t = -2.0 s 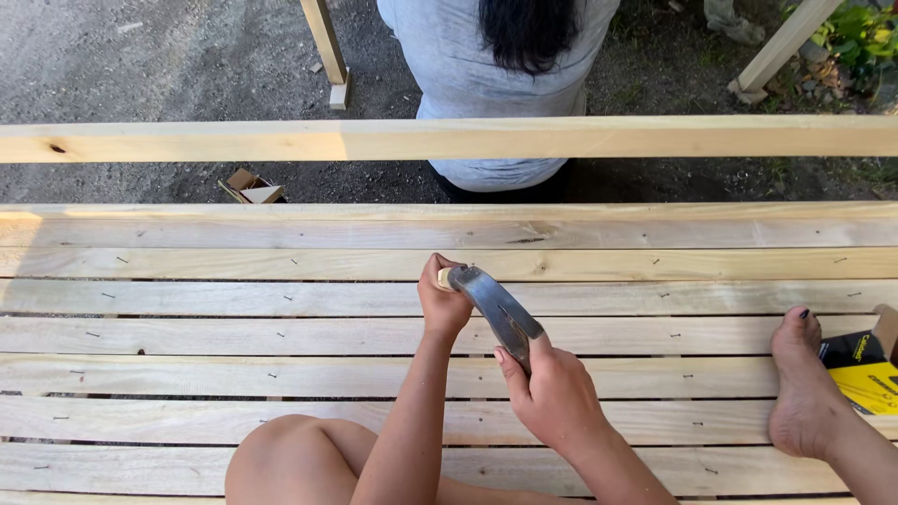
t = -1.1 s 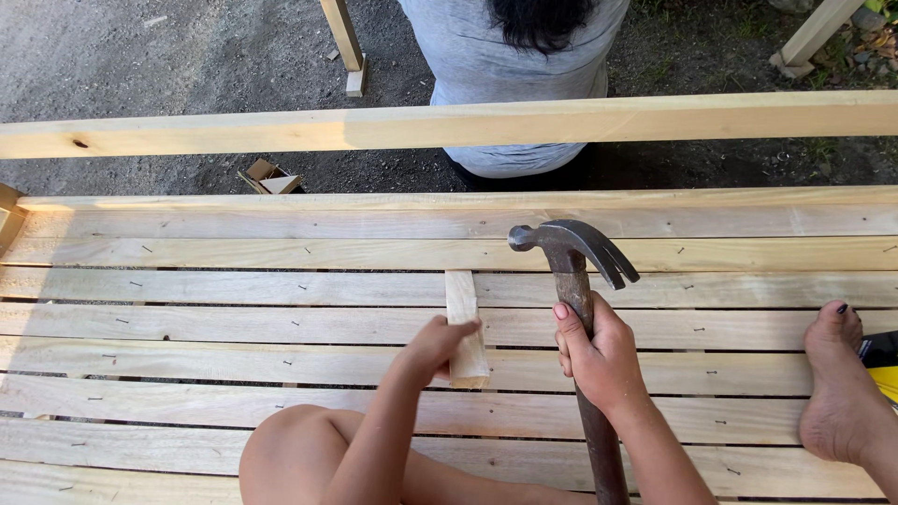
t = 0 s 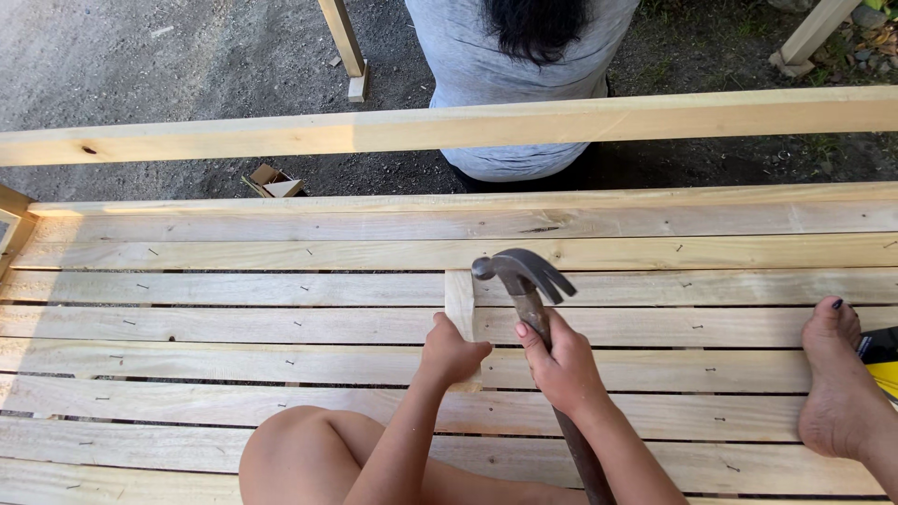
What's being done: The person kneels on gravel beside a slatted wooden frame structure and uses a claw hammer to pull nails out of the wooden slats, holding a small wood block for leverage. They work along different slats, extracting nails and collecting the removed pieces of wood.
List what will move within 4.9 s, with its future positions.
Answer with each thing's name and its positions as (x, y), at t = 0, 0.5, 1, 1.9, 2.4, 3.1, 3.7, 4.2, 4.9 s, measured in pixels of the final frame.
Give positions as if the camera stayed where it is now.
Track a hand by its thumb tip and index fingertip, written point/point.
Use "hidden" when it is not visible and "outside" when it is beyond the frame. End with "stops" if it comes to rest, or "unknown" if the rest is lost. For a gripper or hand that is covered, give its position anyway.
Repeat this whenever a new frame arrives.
claw hammer with wooden handle: (556, 379) (572, 370) (580, 363) (569, 323) (559, 257) (539, 270) (486, 191) (488, 215) (576, 324)
small pale wood block: (462, 330) (450, 325) (419, 259) (460, 193) (466, 202) (465, 196) (470, 215) (448, 209) (446, 200)
left hand: (488, 348)/(446, 327) (468, 350)/(428, 317) (397, 292)/(398, 241) (429, 189)/(466, 188) (436, 200)/(472, 205) (477, 263)/(485, 240) (498, 221)/(490, 199) (470, 212)/(455, 188) (470, 204)/(447, 196)
right hand: (519, 325)/(530, 339) (541, 302)/(546, 320) (543, 304)/(550, 321) (540, 262)/(549, 283) (565, 208)/(575, 224) (524, 212)/(545, 217) (565, 170)/(578, 185) (494, 207)/(529, 216) (571, 299)/(570, 313)

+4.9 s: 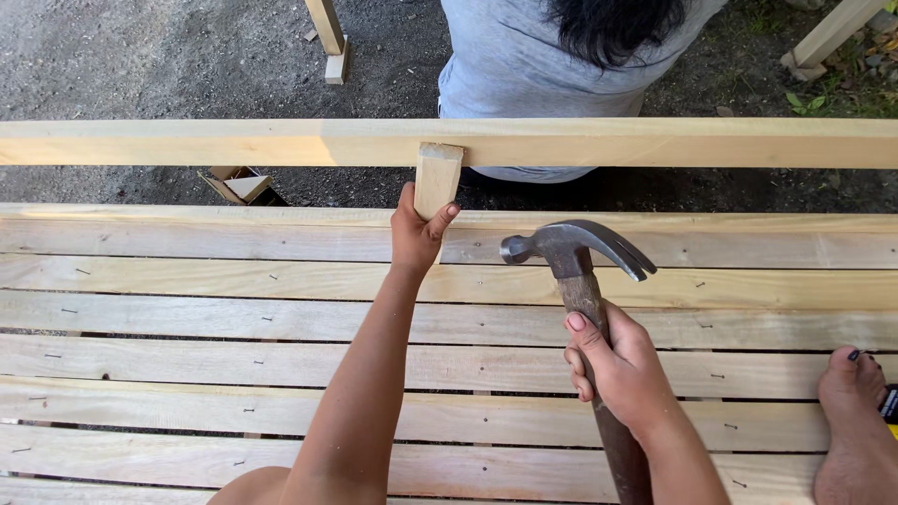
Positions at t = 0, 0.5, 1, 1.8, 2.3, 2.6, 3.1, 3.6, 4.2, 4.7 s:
claw hammer with wooden handle: (606, 376) (652, 407) (537, 429) (542, 503) stops
small pale wood block: (434, 199) (473, 197) (492, 253) (560, 372) (533, 356) (547, 363) (542, 353) (557, 362) (555, 365) (608, 354)
left hand: (459, 204)/(435, 195) (497, 207)/(483, 193) (524, 274)/(490, 239) (510, 316)/(500, 329) (525, 327)/(515, 348) (518, 319)/(509, 334) (490, 324)/(489, 339) (514, 325)/(509, 341) (479, 315)/(468, 292) (480, 304)/(448, 255)
right hand: (571, 314)/(568, 329) (576, 379)/(597, 368) (466, 444)/(468, 406) (556, 389)/(584, 335) (512, 382)/(558, 329) (530, 357)/(566, 319) (522, 336)/(555, 302) (543, 371)/(567, 338) (545, 385)/(563, 337) (629, 388)/(626, 337)

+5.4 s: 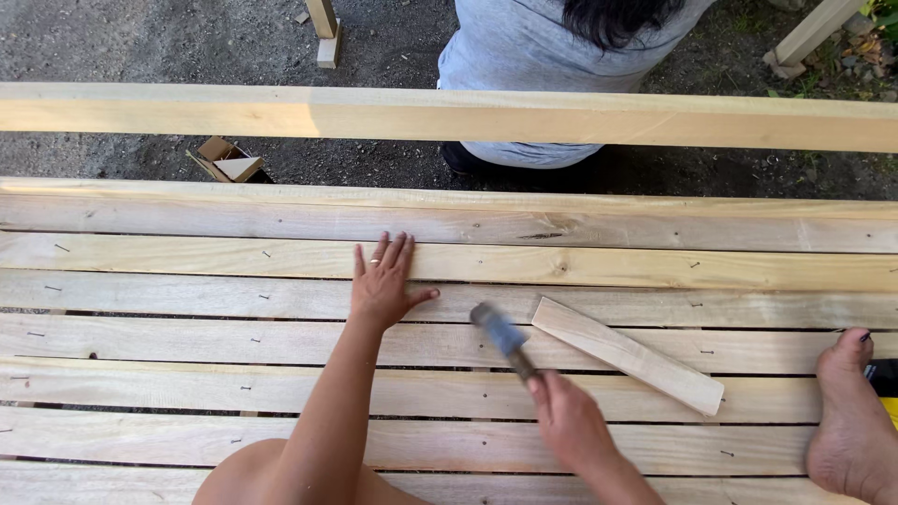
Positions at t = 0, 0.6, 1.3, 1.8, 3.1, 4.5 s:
claw hammer with wooden handle: (554, 407) (607, 368) (574, 370) (574, 371) (572, 313) (533, 402)
long yellowish wooden slat: (480, 262) (481, 264) (475, 285) (478, 278) stops
left hand: (437, 290)/(411, 236) (428, 291)/(409, 242) (429, 296)/(409, 282) (425, 293)/(424, 287) (484, 299)/(439, 269) (444, 297)/(435, 261)
right hand: (525, 384)/(534, 390) (563, 350)/(578, 340) (549, 360)/(568, 344) (553, 352)/(571, 339) (531, 266)/(556, 271) (490, 407)/(494, 377)

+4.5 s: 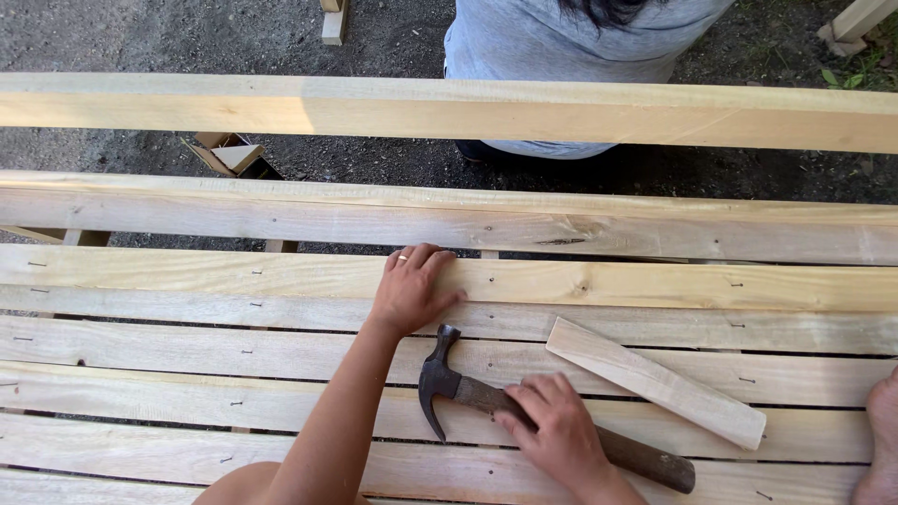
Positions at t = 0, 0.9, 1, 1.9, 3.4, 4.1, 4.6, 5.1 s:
long yellowish wooden slat: (491, 281) (489, 280) (488, 280) (489, 257) (492, 279) stops
left hand: (456, 295)/(447, 255) (463, 315)/(448, 264) (466, 312)/(451, 262) (477, 287)/(455, 231) (469, 317)/(439, 264) (467, 293)/(448, 237) (461, 296)/(451, 246) (470, 281)/(456, 239)
right hand: (502, 413)/(507, 381) (533, 317)/(547, 257) (532, 316)/(538, 260) (536, 293)/(556, 238) (517, 323)/(540, 268) (520, 323)/(539, 280) (528, 324)/(537, 284) (529, 315)/(540, 276)

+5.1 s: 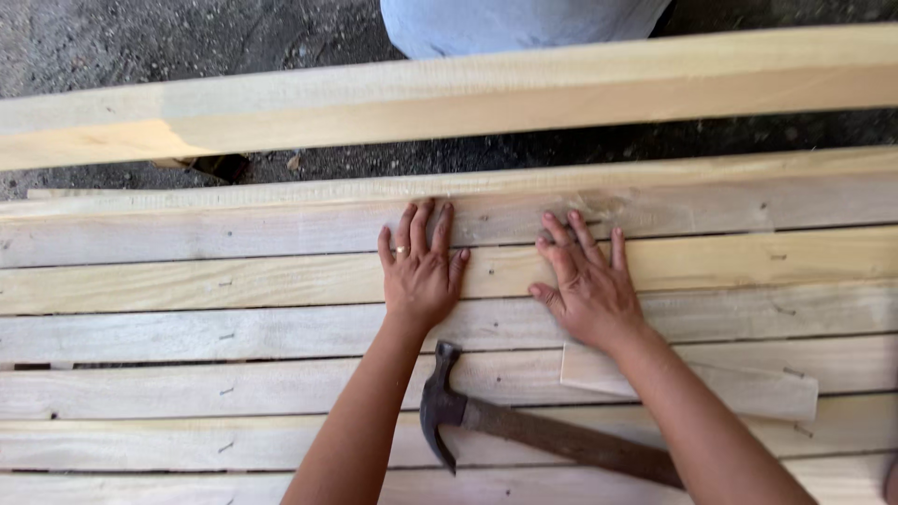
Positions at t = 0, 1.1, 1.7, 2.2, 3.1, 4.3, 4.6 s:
claw hammer with wooden handle: (558, 438) (590, 417) (591, 392) (584, 385) (553, 374) (529, 323) (541, 373)
left hand: (465, 253)/(444, 207) (456, 242)/(442, 206) (466, 248)/(439, 205) (461, 242)/(460, 211) (443, 235)/(452, 201) (436, 303)/(413, 272) (452, 297)/(436, 267)
right hand: (532, 285)/(542, 239) (565, 395)/(570, 389) (560, 361)/(583, 355) (558, 359)/(576, 343) (528, 345)/(550, 337) (502, 289)/(519, 266) (508, 317)/(520, 281)

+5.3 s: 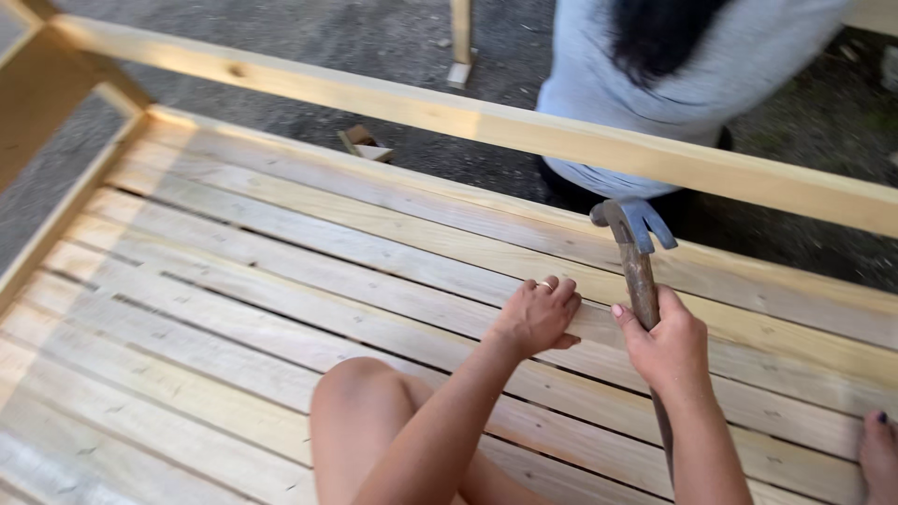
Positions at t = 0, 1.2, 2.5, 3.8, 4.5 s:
claw hammer with wooden handle: (655, 348) (137, 183) outside (124, 276) (170, 273)
small pale wood block: (600, 325) outside outside outside outside
left hand: (575, 343)/(565, 304) (41, 274)/outside outside outside (66, 413)/(24, 400)
right hand: (615, 310)/(640, 299) (90, 237)/(108, 194) outside (115, 287)/(118, 276) (156, 286)/(163, 264)

